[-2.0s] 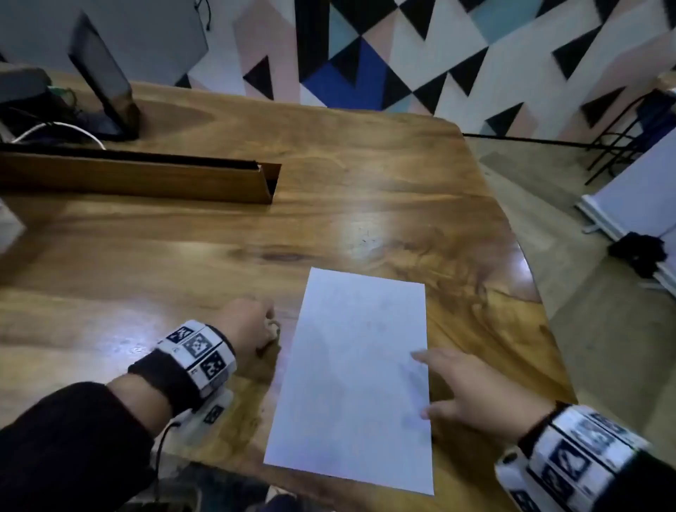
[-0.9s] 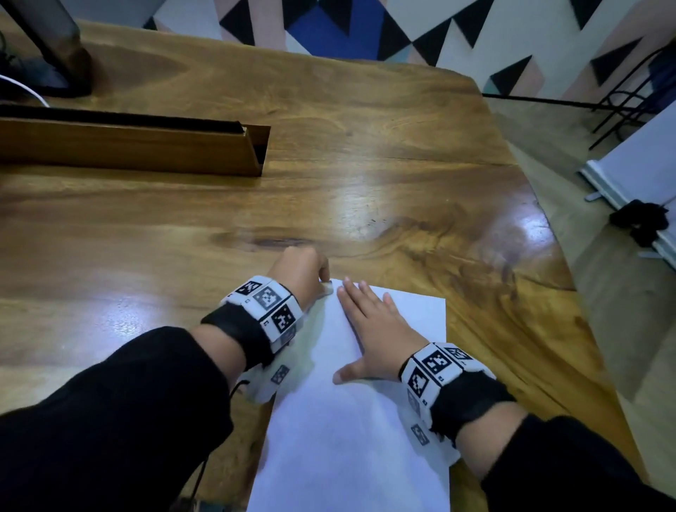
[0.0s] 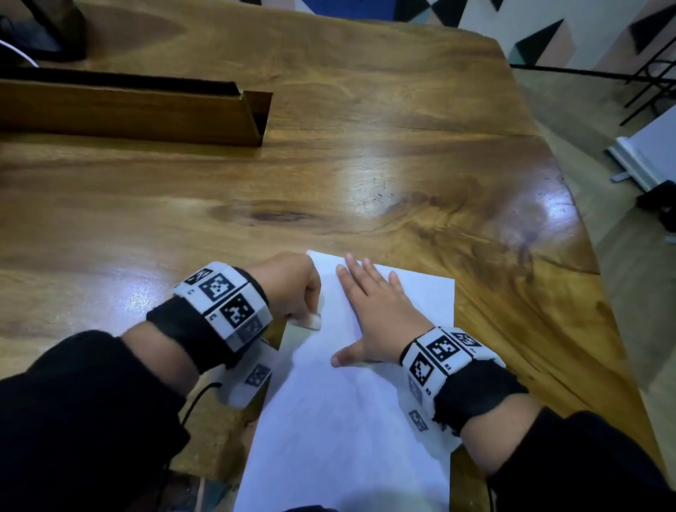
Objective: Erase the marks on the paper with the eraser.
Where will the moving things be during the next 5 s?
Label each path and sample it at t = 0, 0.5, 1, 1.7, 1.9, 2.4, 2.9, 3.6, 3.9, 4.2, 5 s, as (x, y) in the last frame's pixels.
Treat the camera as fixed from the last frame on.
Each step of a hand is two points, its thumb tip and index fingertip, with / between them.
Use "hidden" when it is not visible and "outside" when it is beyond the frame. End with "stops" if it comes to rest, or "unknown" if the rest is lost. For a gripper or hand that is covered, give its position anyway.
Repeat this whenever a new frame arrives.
small white eraser: (311, 322) (326, 279) (322, 294) (323, 292) (310, 339) (311, 330) (331, 273) (338, 270) (322, 315) (320, 326) (338, 287)
left hand: (319, 317)/(313, 310) (330, 275)/(324, 271) (327, 293)/(319, 292) (329, 287)/(326, 285) (319, 332)/(314, 327) (326, 326)/(313, 320) (337, 271)/(332, 263) (336, 272)/(337, 266) (330, 311)/(326, 304) (324, 321)/(325, 320) (337, 285)/(338, 281)
right hand: (328, 359)/(339, 259) (327, 359)/(339, 259) (327, 359)/(339, 258) (327, 360)/(339, 259) (327, 359)/(339, 259) (338, 362)/(363, 258) (330, 361)/(351, 262) (332, 361)/(352, 263) (332, 363)/(352, 262) (331, 362)/(353, 262) (337, 356)/(357, 258)

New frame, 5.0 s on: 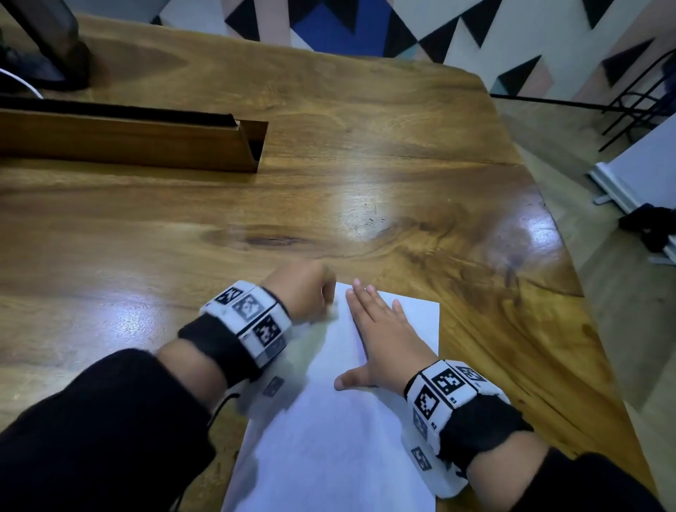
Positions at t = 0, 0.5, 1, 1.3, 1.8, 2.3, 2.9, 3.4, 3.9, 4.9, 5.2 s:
small white eraser: (330, 311) (335, 295) (316, 365) (320, 356) (312, 361) (337, 324) (321, 354) (338, 305) (345, 305) (334, 335) (319, 381)
white sheet of paper: (344, 393) (344, 393) (344, 393) (344, 393) (344, 393) (344, 393) (342, 391) (329, 396) stops
left hand: (329, 310)/(329, 305) (336, 291)/(337, 291) (323, 360)/(319, 353) (326, 355)/(315, 354) (323, 352)/(316, 348) (339, 318)/(335, 317) (332, 350)/(325, 336) (344, 301)/(336, 290) (343, 303)/(339, 302) (333, 336)/(329, 337) (324, 371)/(321, 368)
right hand: (329, 382)/(349, 282) (329, 382)/(349, 282) (328, 382)/(349, 282) (329, 382)/(349, 282) (329, 381)/(350, 283) (328, 381)/(350, 280) (333, 379)/(366, 283) (328, 387)/(351, 289) stops

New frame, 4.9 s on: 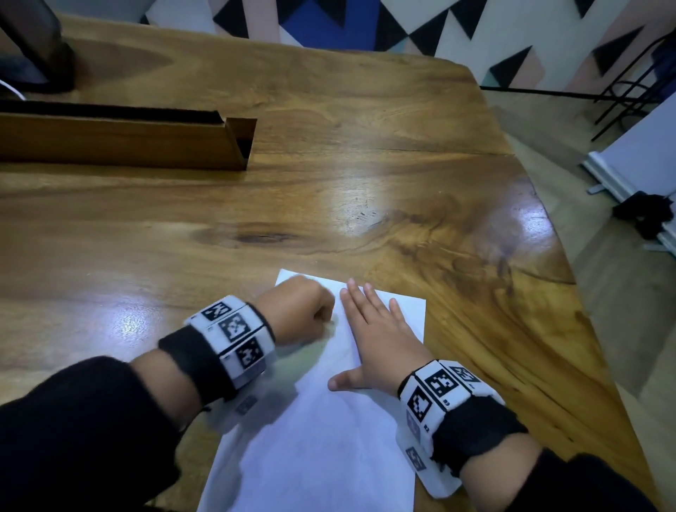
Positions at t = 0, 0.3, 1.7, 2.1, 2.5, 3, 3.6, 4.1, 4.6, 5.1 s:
small white eraser: (327, 329) (314, 376) (314, 335) (321, 338) (327, 337) (335, 317) (327, 368) (339, 330) (316, 373) (341, 303)
left hand: (327, 331)/(322, 332) (317, 366)/(315, 363) (321, 338)/(315, 330) (328, 332)/(322, 328) (332, 327)/(329, 325) (336, 310)/(333, 313) (332, 354)/(329, 351) (346, 327)/(342, 322) (327, 375)/(315, 369) (345, 296)/(338, 289)
right hand: (324, 381)/(344, 281) (323, 380)/(345, 281) (329, 387)/(347, 291) (330, 385)/(347, 289) (330, 385)/(346, 289) (330, 386)/(348, 289) (329, 386)/(347, 289) (328, 385)/(348, 288) (344, 395)/(368, 288) (332, 392)/(353, 289)

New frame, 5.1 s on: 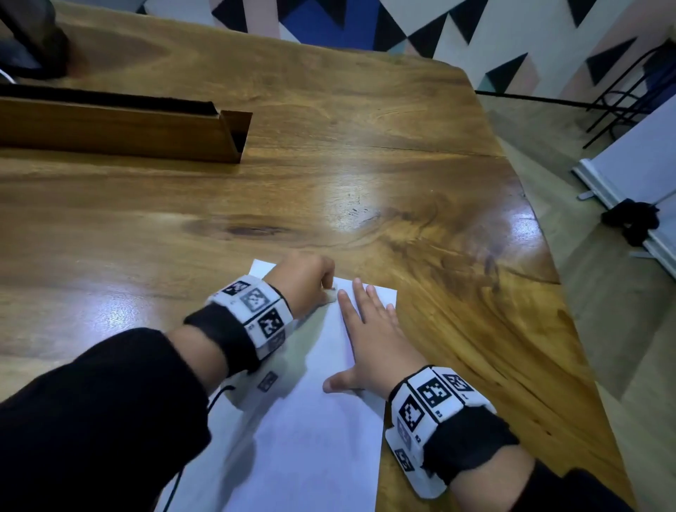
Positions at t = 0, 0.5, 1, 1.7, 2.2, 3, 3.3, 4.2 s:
small white eraser: (330, 297) (326, 315) (312, 364) (326, 330) (317, 357) (332, 311) (319, 374) (333, 296)
left hand: (334, 289)/(327, 283) (326, 312)/(323, 317) (317, 362)/(310, 358) (326, 323)/(321, 327) (320, 348)/(312, 356) (334, 307)/(330, 307) (325, 367)/(318, 369) (340, 288)/(334, 285)

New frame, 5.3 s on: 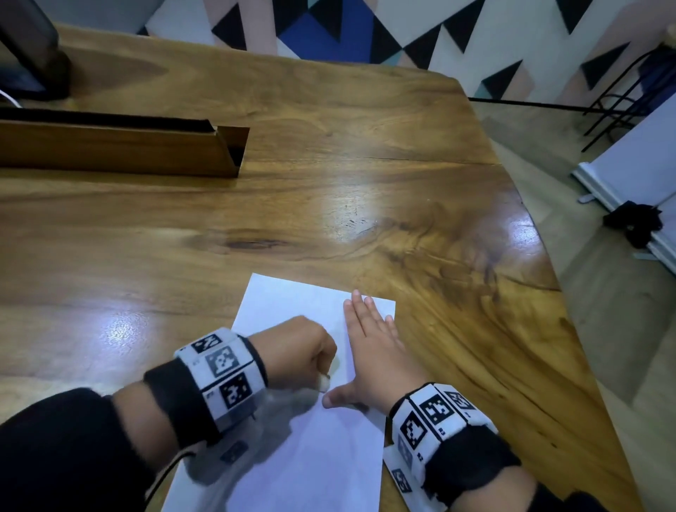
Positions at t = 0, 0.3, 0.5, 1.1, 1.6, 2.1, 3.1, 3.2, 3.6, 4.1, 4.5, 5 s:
small white eraser: (322, 383) (325, 373) (320, 363) (294, 337) (321, 345) (315, 346) (311, 386) (316, 363) (328, 354) (323, 372) (315, 382) (344, 315)
left hand: (327, 369)/(325, 368) (331, 364)/(324, 367) (325, 359)/(321, 353) (304, 334)/(295, 328) (326, 344)/(318, 342) (321, 340)/(318, 337) (319, 388)/(307, 383) (318, 365)/(315, 358) (329, 350)/(332, 344) (326, 363)/(332, 362) (325, 379)/(320, 378) (354, 310)/(349, 305)
right hand: (317, 396)/(349, 291) (317, 396)/(349, 291) (318, 398)/(349, 291) (324, 393)/(352, 295) (325, 392)/(346, 297) (324, 393)/(346, 296) (327, 399)/(360, 297) (328, 406)/(360, 298) (331, 410)/(360, 300) (330, 411)/(360, 301) (331, 410)/(358, 300) (342, 412)/(369, 300)

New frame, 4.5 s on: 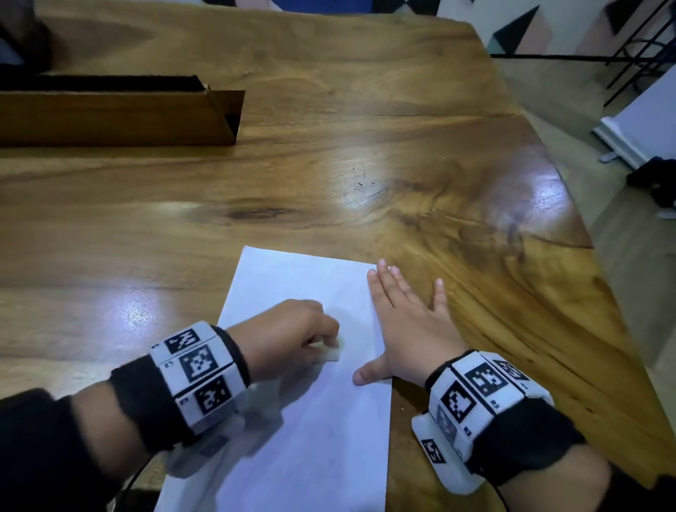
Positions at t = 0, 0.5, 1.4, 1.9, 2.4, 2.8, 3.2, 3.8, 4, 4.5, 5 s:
small white eraser: (330, 353) (358, 283) (355, 334) (323, 379) (275, 383) (311, 336) (323, 327) (367, 380) (382, 308) (389, 339) (382, 374)
white sheet of paper: (295, 365) (295, 365) (295, 365) (295, 365) (309, 367) (337, 351) stops
left hand: (341, 349)/(335, 348) (368, 277)/(362, 272) (357, 330)/(357, 330) (336, 376)/(332, 372) (279, 378)/(292, 361) (319, 329)/(318, 324) (334, 317)/(328, 311) (377, 377)/(371, 372) (390, 300)/(389, 296) (393, 329)/(386, 329) (377, 361)/(375, 354)
right hand: (348, 381)/(372, 267) (360, 382)/(383, 266) (360, 382)/(383, 265) (360, 384)/(383, 266) (379, 376)/(397, 262) (387, 352)/(394, 262) (370, 371)/(399, 262) (380, 377)/(400, 263) (380, 376)/(400, 262) (381, 381)/(400, 263) (385, 395)/(399, 265)

